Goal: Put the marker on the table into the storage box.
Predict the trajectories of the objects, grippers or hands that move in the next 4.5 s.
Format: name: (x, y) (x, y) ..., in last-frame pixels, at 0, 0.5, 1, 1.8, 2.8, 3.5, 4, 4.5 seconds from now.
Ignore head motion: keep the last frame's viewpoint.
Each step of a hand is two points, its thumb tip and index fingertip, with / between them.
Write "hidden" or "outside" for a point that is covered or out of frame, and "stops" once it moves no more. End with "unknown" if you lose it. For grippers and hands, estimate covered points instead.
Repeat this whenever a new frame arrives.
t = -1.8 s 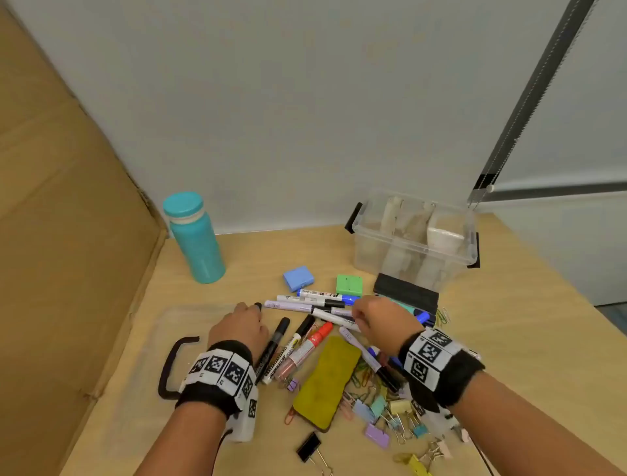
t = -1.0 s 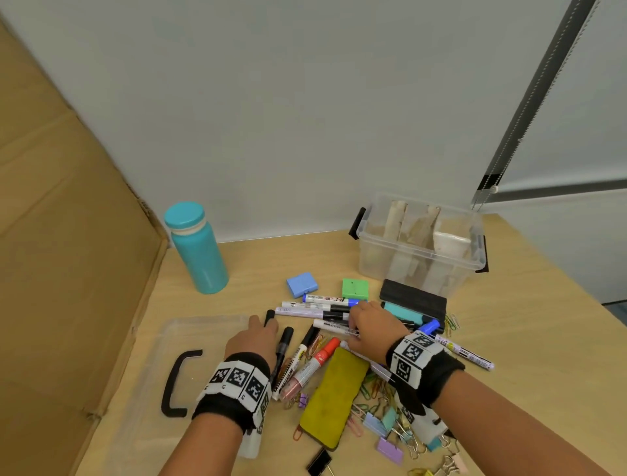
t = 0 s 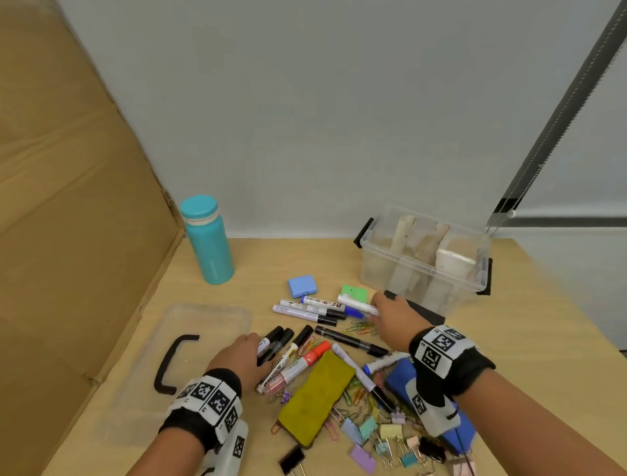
white marker with black cap: (264, 344) (287, 312) (308, 317) (324, 316) hidden hidden hidden hidden
black marker: (275, 346) (308, 311) (335, 311) (351, 311) hidden hidden hidden hidden
white marker with black cap: (359, 304) (403, 238) (407, 219) (420, 264) hidden hidden hidden hidden
pale marker with black cap: (366, 311) (407, 244) (417, 263) (417, 263) hidden hidden hidden hidden
white marker with blue cap: (386, 362) (386, 362) (386, 362) (386, 362) (386, 362) (396, 354) (398, 350) (362, 307)
yellow-labelled marker with black cap: (452, 371) (452, 371) (452, 371) (452, 371) (452, 371) (452, 371) (438, 350) (468, 246)
left hand: (272, 358)/(261, 349) (293, 319)/(285, 320) (315, 321)/(307, 315) (330, 320)/(325, 319) (436, 237)/(427, 244) (398, 355)/(393, 345) (403, 357)/(394, 346) (368, 320)/(361, 317)
right hand: (370, 313)/(370, 308) (431, 233)/(411, 231) (417, 225)/(412, 220) (447, 250)/(438, 226) (465, 262)/(478, 245) (437, 327)/(440, 329) (442, 348)/(435, 339) (470, 249)/(469, 245)

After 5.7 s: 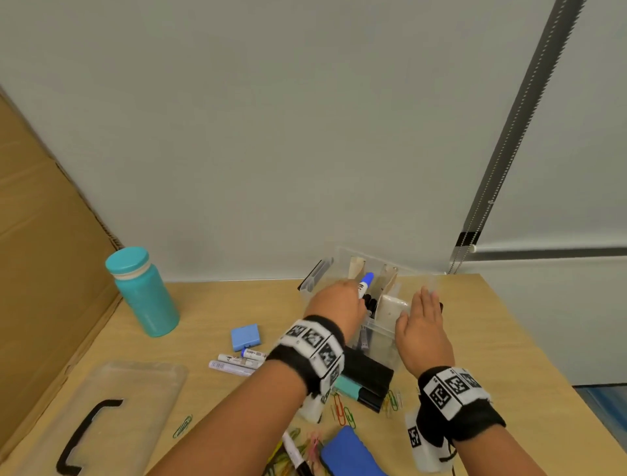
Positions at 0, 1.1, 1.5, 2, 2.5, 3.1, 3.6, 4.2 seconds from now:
white marker with blue cap: (363, 288) (370, 321) stops
black marker: (299, 407) (299, 407) (284, 394) (301, 389) (294, 422) (364, 313) (373, 288) (376, 235)
lilac marker with black cap: (295, 453) (295, 453) (295, 453) (295, 453) (284, 441) (350, 328) (369, 302) (353, 306)
lilac marker with black cap: (232, 368) (232, 368) (236, 378) (230, 379) (200, 406) (217, 386) (243, 358) (249, 356)
yellow-labelled marker with black cap: (213, 421) (213, 421) (213, 421) (213, 421) (214, 412) (230, 383) (251, 360) (255, 360)
left hand: (361, 297)/(355, 289) (227, 380)/(236, 372) (218, 374)/(237, 357) (224, 371)/(227, 364) (217, 413)/(208, 406) (219, 391)/(212, 390) (239, 370)/(233, 371) (245, 371)/(241, 368)
right hand: (405, 311)/(419, 291) (382, 325)/(380, 301) (303, 401)/(300, 390) (305, 408)/(313, 395) (289, 452)/(301, 446) (362, 336)/(355, 330) (392, 282)/(381, 288) (373, 254)/(373, 252)

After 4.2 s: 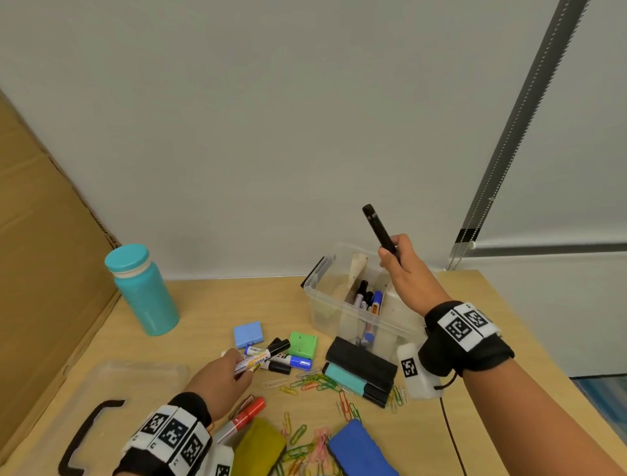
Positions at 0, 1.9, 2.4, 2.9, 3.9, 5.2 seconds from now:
black marker: (380, 232) hidden (371, 272) hidden hidden hidden
lilac marker with black cap: (259, 353) (333, 261) (329, 256) (338, 272) hidden hidden
yellow-labelled marker with black cap: (262, 357) (334, 267) (329, 264) (343, 272) hidden hidden
white marker with black cap: (269, 365) (269, 365) (269, 365) (269, 365) (269, 365) (262, 348)
teal highlighter: (353, 384) (353, 384) (353, 384) (353, 384) (353, 384) (334, 377)
left hand: (251, 369)/(246, 366) (327, 280)/(326, 279) (323, 276)/(327, 272) (329, 288)/(330, 283) (330, 297)/(339, 282) (247, 349)/(253, 342)

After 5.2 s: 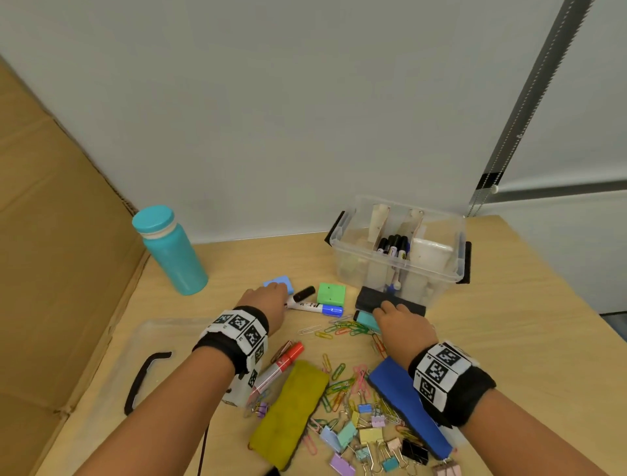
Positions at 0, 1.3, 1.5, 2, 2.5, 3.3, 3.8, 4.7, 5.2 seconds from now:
red marker: (275, 370) (275, 370) (275, 370) (297, 373) (293, 332) (307, 298) (361, 275) (392, 252) (392, 246)
white marker with blue cap: (315, 308) (274, 338) (281, 351) (302, 360) (295, 320) (303, 286) (354, 262) (328, 276) (418, 202)
white marker with black cap: (297, 297) (264, 339) (270, 340) (284, 355) (276, 317) (287, 286) (338, 267) (314, 280) (337, 270)
teal highlighter: (367, 320) (361, 292) (367, 301) (368, 315) (407, 259) (385, 244) stops
left hand: (281, 300)/(284, 294) (266, 365)/(258, 353) (275, 367)/(264, 350) (277, 378)/(276, 355) (276, 337)/(271, 324) (296, 308)/(292, 299) (351, 290)/(350, 280) (332, 300)/(325, 298) (338, 281)/(346, 275)
right hand: (386, 327)/(376, 309) (352, 301)/(354, 277) (359, 310)/(363, 288) (357, 322)/(362, 304) (407, 247)/(412, 238) (390, 235)/(385, 232) (359, 278)/(343, 272) (378, 241)/(376, 238) (413, 197)/(421, 196)

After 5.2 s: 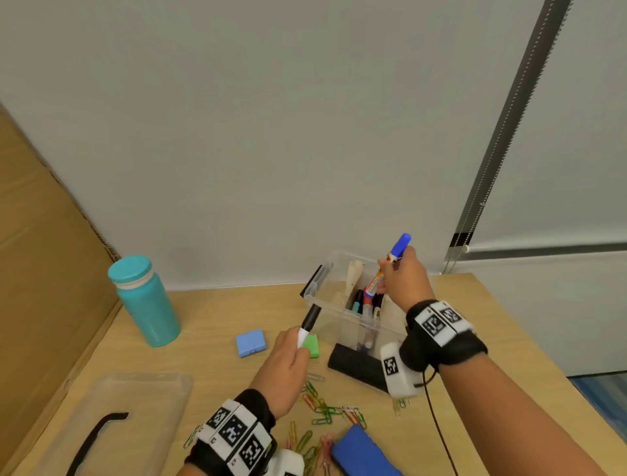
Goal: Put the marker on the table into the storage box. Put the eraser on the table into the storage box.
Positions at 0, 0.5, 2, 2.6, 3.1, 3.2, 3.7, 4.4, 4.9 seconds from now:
white marker with blue cap: (388, 263) (357, 296) stops
white marker with black cap: (306, 329) (299, 334) (373, 304) stops
yellow eraser with dark felt: outside outside outside outside (265, 473) (257, 471) (228, 383) (249, 370) (246, 362)
blue eraser with dark felt: (364, 453) (364, 453) (364, 453) outside (351, 418) (353, 416) (335, 412) (296, 410) (266, 422)
left hand: (306, 341)/(314, 335) (295, 344)/(297, 319) (283, 423)/(291, 403) outside/(276, 427) outside/(267, 424) outside/(263, 408) (214, 360)/(209, 319) (235, 331)/(251, 312) (234, 323)/(254, 311)
right hand: (382, 258)/(390, 258) (397, 286)/(401, 274) (384, 356)/(382, 332) outside/(350, 424) (344, 383)/(339, 370) (354, 378)/(337, 384) (329, 356)/(309, 367) (270, 433)/(285, 382) (240, 457)/(254, 383)

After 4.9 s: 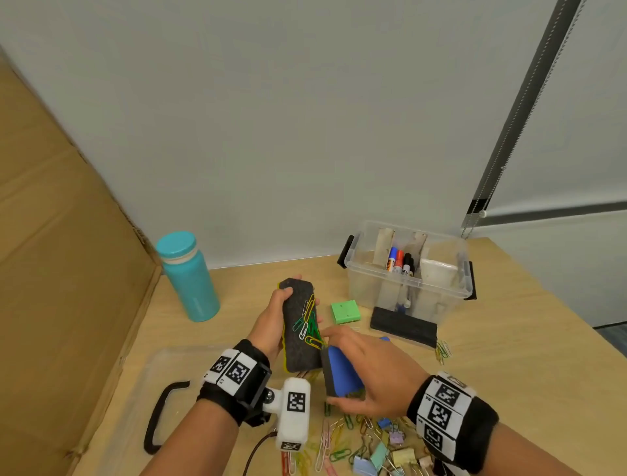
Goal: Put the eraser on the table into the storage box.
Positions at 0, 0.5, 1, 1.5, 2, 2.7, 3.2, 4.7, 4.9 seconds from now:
yellow eraser with dark felt: (300, 326) (306, 333) (304, 338) (302, 342) (298, 340) (306, 343) (304, 340) (293, 353) (301, 353)
blue eraser with dark felt: (344, 370) (345, 386) (341, 385) (354, 386) (355, 399) (353, 382) (362, 368) (378, 341) (361, 350)
left hand: (289, 289)/(305, 277) (295, 298)/(318, 306) (292, 302)/(313, 308) (289, 305)/(310, 312) (286, 304)/(308, 310) (296, 306)/(317, 308) (297, 302)/(310, 297) (299, 316)/(305, 311) (310, 319)/(312, 309)
right hand: (325, 402)/(321, 340) (330, 421)/(331, 367) (329, 419)/(333, 369) (342, 419)/(342, 365) (348, 430)/(340, 373) (344, 414)/(340, 363) (345, 398)/(337, 353) (355, 338)/(345, 313) (355, 322)/(345, 290)

